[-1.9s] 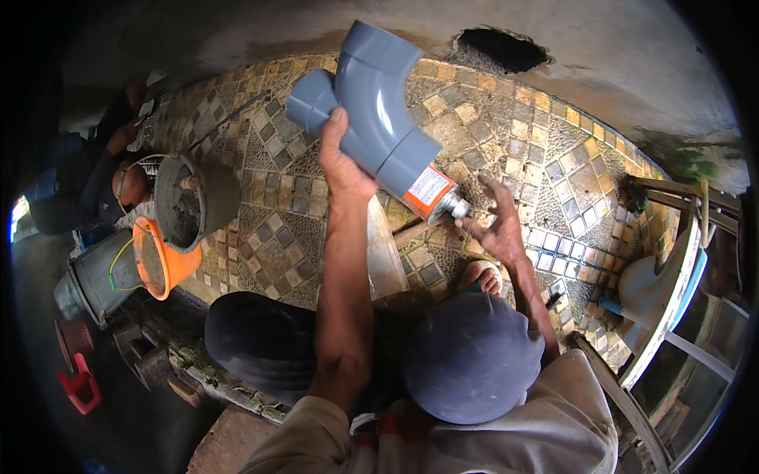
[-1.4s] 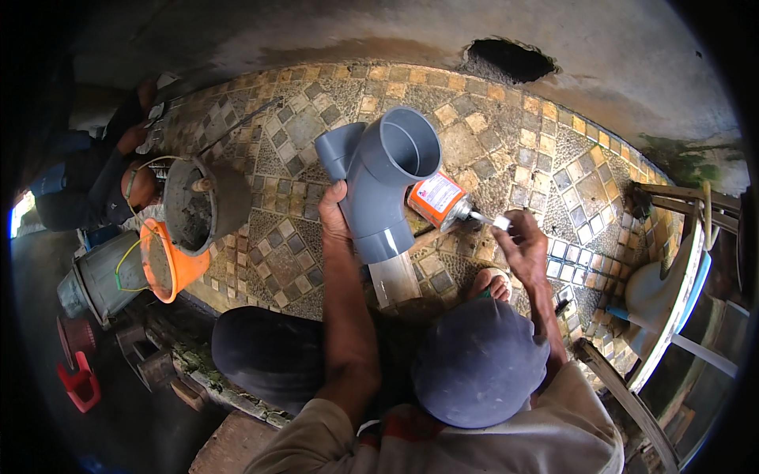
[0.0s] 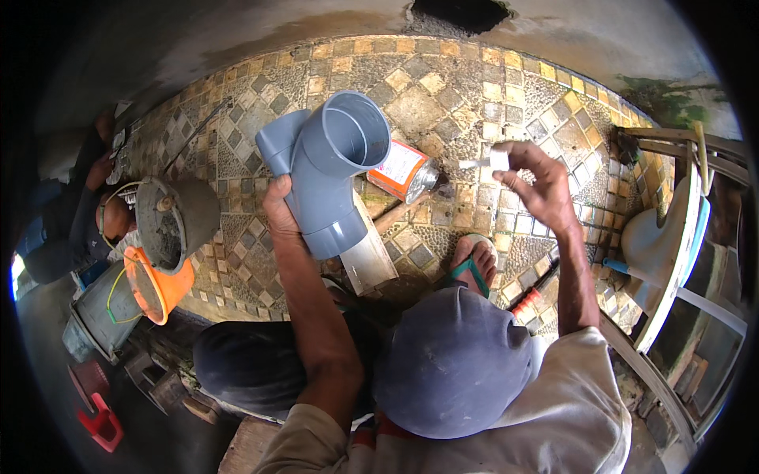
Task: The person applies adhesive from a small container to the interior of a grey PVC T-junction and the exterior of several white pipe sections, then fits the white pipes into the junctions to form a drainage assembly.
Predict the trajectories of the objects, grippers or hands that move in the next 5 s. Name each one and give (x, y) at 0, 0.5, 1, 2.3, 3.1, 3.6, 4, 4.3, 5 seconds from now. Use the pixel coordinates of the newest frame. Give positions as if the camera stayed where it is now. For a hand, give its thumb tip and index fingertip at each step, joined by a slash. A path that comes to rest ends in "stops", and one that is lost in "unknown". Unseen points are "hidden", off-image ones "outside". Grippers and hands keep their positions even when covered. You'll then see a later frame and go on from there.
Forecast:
grey PVC T-junction: (320, 172) (362, 173) (361, 180) (357, 186) (242, 301) (238, 306) (236, 304) (238, 306) (241, 320)
white glue cap with brush: (496, 161) (441, 183) (468, 177) (481, 146) (455, 142) (422, 158) (304, 207) (230, 278) (427, 137)
left hand: (289, 176)/(316, 146) (327, 168)/(357, 145) (331, 181)/(353, 148) (322, 185)/(347, 155) (221, 315)/(237, 296) (218, 319)/(230, 300) (218, 314)/(231, 296) (218, 320)/(231, 296) (220, 333)/(232, 328)
right hand: (499, 177)/(499, 148) (443, 196)/(442, 178) (468, 190)/(471, 165) (486, 160)/(489, 134) (478, 144)/(465, 123) (445, 153)/(429, 137) (322, 204)/(308, 189) (241, 275)/(225, 268) (436, 150)/(436, 126)

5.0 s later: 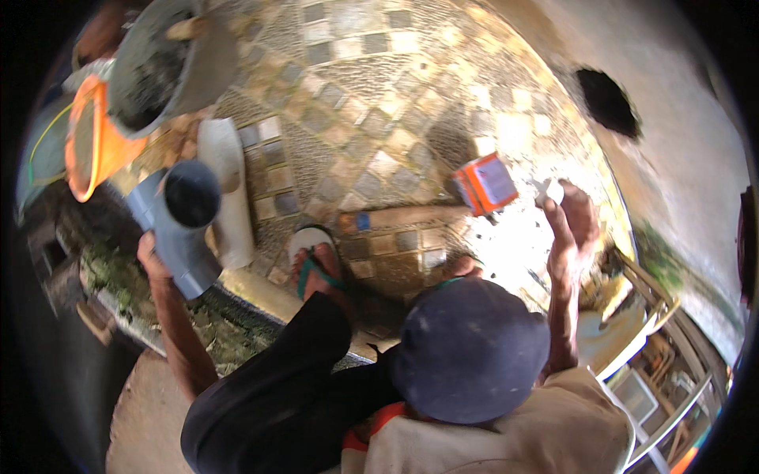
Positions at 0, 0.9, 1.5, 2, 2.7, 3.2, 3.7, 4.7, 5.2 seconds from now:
grey PVC T-junction: (176, 225) (190, 206) (197, 212) (195, 207) (195, 212) (173, 210) (197, 207) (194, 257) (173, 227)
white glue cap with brush: (551, 192) (385, 166) (248, 165) (244, 150) (546, 208) (507, 218) hidden hidden hidden
short white pipe section: (228, 192) (228, 192) (228, 192) (228, 192) (228, 192) (228, 192) (228, 192) (284, 113) (466, 29)
left hand: (145, 233)/(161, 230) (156, 214)/(179, 201) (165, 220)/(190, 189) (163, 216)/(191, 181) (158, 218)/(174, 207) (143, 218)/(157, 208) (164, 216)/(192, 191) (159, 270)/(189, 238) (98, 225)/(174, 169)
right hand: (543, 203)/(555, 184) (541, 251)/(546, 237) (242, 162)/(240, 159) (260, 159)/(230, 156) (535, 225)/(548, 201) (507, 231)/(520, 220) (415, 212)/(420, 179) (350, 112)/(288, 66) (533, 93)/outside

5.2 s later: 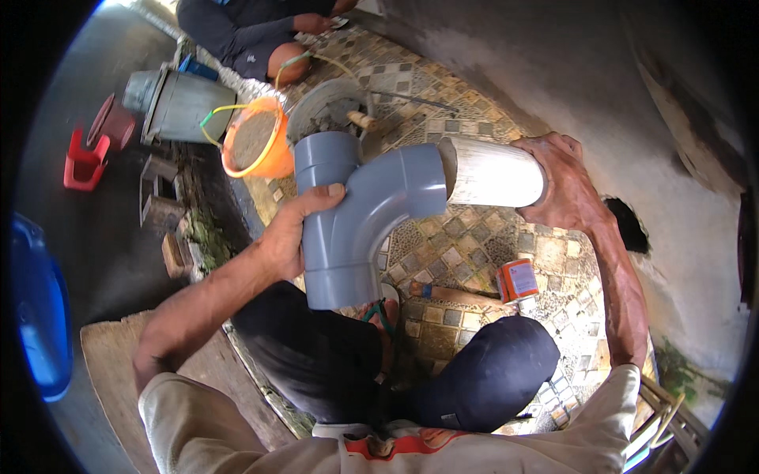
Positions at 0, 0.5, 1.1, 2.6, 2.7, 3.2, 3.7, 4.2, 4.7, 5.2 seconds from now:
grey PVC T-junction: (353, 213) (420, 243) (416, 275) (493, 274) (503, 282) (518, 314) (546, 319) (560, 317) (551, 306) (542, 317)
short white pipe section: (495, 174) (551, 208) (539, 207) (548, 181) (560, 191) (587, 236) (605, 259) (618, 253) (609, 255) (607, 262)
left hand: (338, 186)/(356, 195) (390, 226)/(401, 220) (390, 259)/(415, 261) (482, 274)/(490, 262) (493, 289)/(502, 277) (507, 330)/(510, 315) (501, 303)/(504, 305) (509, 342)/(515, 324) (514, 307)/(506, 287) (514, 319)/(520, 301)
right hand: (529, 207)/(517, 150) (570, 226)/(555, 172) (627, 211)/(648, 177) (538, 311)/(550, 283) (521, 335)/(550, 300) (514, 366)/(544, 342) (542, 370)/(560, 348) (561, 366)/(573, 344) (547, 362)/(557, 350) (542, 358)/(556, 346)

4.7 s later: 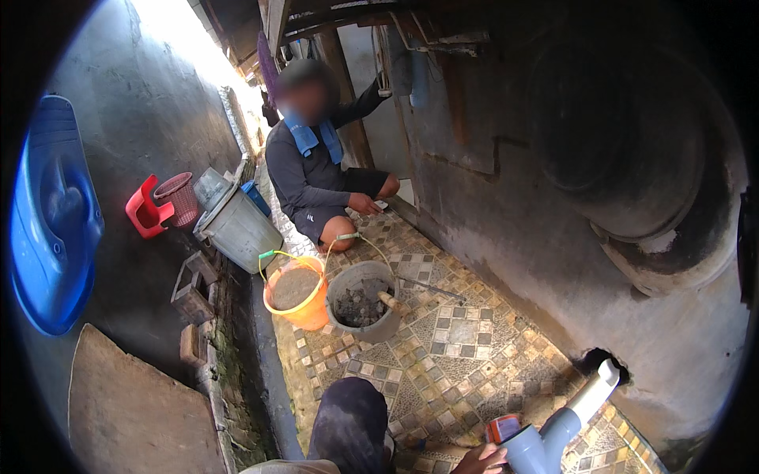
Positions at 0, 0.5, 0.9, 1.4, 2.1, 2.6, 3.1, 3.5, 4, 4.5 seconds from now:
grey PVC T-junction: (540, 448) (529, 455) (518, 460) (516, 465) (523, 460) (526, 455) (528, 451) (527, 466) (567, 432) (582, 399)
short white pipe section: (593, 392) (589, 397) (587, 390) (583, 395) (581, 386) (582, 389) (581, 388) (581, 403) (605, 377) (606, 360)
left hand: (503, 451)/(498, 439) (500, 456)/(508, 445) (499, 445)/(498, 437) (498, 448)/(495, 439) (498, 450)/(504, 442) (492, 444)/(500, 431) (497, 438)/(505, 427) (501, 457)/(507, 441) (533, 440)/(533, 431) (551, 401)/(551, 395)
right hand: outside outside outside outside outside outside outside outside (592, 459)/(590, 449) (604, 423)/(606, 414)

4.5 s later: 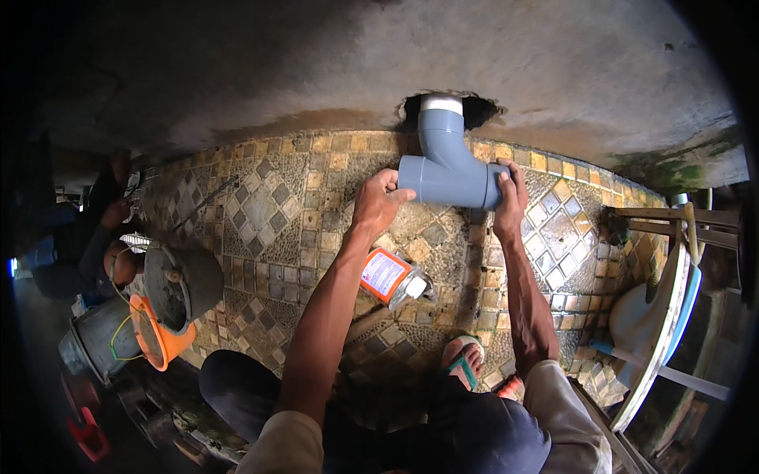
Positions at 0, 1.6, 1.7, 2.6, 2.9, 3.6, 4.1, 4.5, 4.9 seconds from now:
grey PVC T-junction: (448, 168) (456, 142) stops
left hand: (412, 196)/(407, 188) (354, 213)/(349, 194) (344, 228)/(341, 207) (306, 310)/(321, 288) (307, 303)/(317, 285) (277, 375)/(290, 352) (316, 319)/(314, 307) (399, 306)/(399, 290) (429, 321)/(436, 305)
right hand: (506, 176)/(501, 162) (502, 394)/(446, 377) (509, 406)/(446, 390) (463, 359)/(464, 355) (543, 290)/(551, 282) (491, 342)/(488, 310) outside/(451, 445) (469, 455)/(490, 438) outside

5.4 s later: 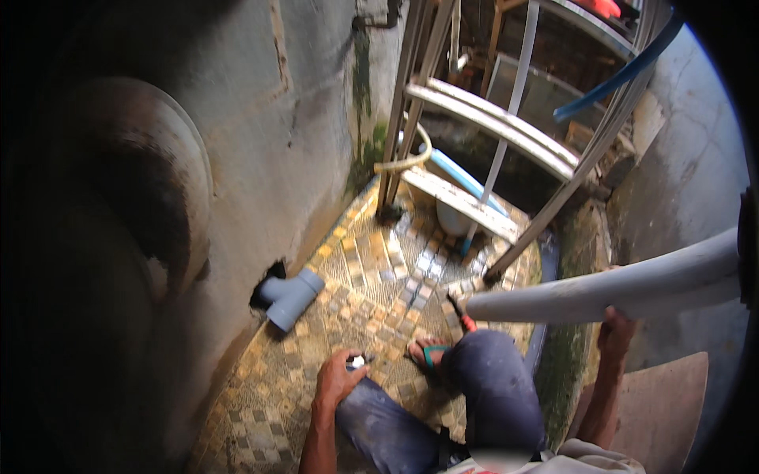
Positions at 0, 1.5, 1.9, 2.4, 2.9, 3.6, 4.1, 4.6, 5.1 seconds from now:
long light grey PVC pipe: (611, 294) (328, 239) (338, 235) (351, 212) (341, 230) (351, 209) (341, 227) (345, 225) (347, 222)
left hand: (367, 368)/(358, 354) (285, 426)/(272, 425) (274, 388)/(268, 389) (298, 309)/(292, 310) (284, 324)/(264, 323) (303, 311)/(274, 294) (305, 309)/(281, 295) (295, 353)/(278, 338) (310, 409)/(292, 394)
right hand: (609, 306)/(618, 274) (323, 267)/(310, 264) (339, 226)/(332, 231) (350, 205)/(348, 210) (350, 208)/(347, 210) (345, 203)/(349, 204) (355, 196)/(352, 196) (359, 196)/(354, 196) (362, 200)/(362, 203)

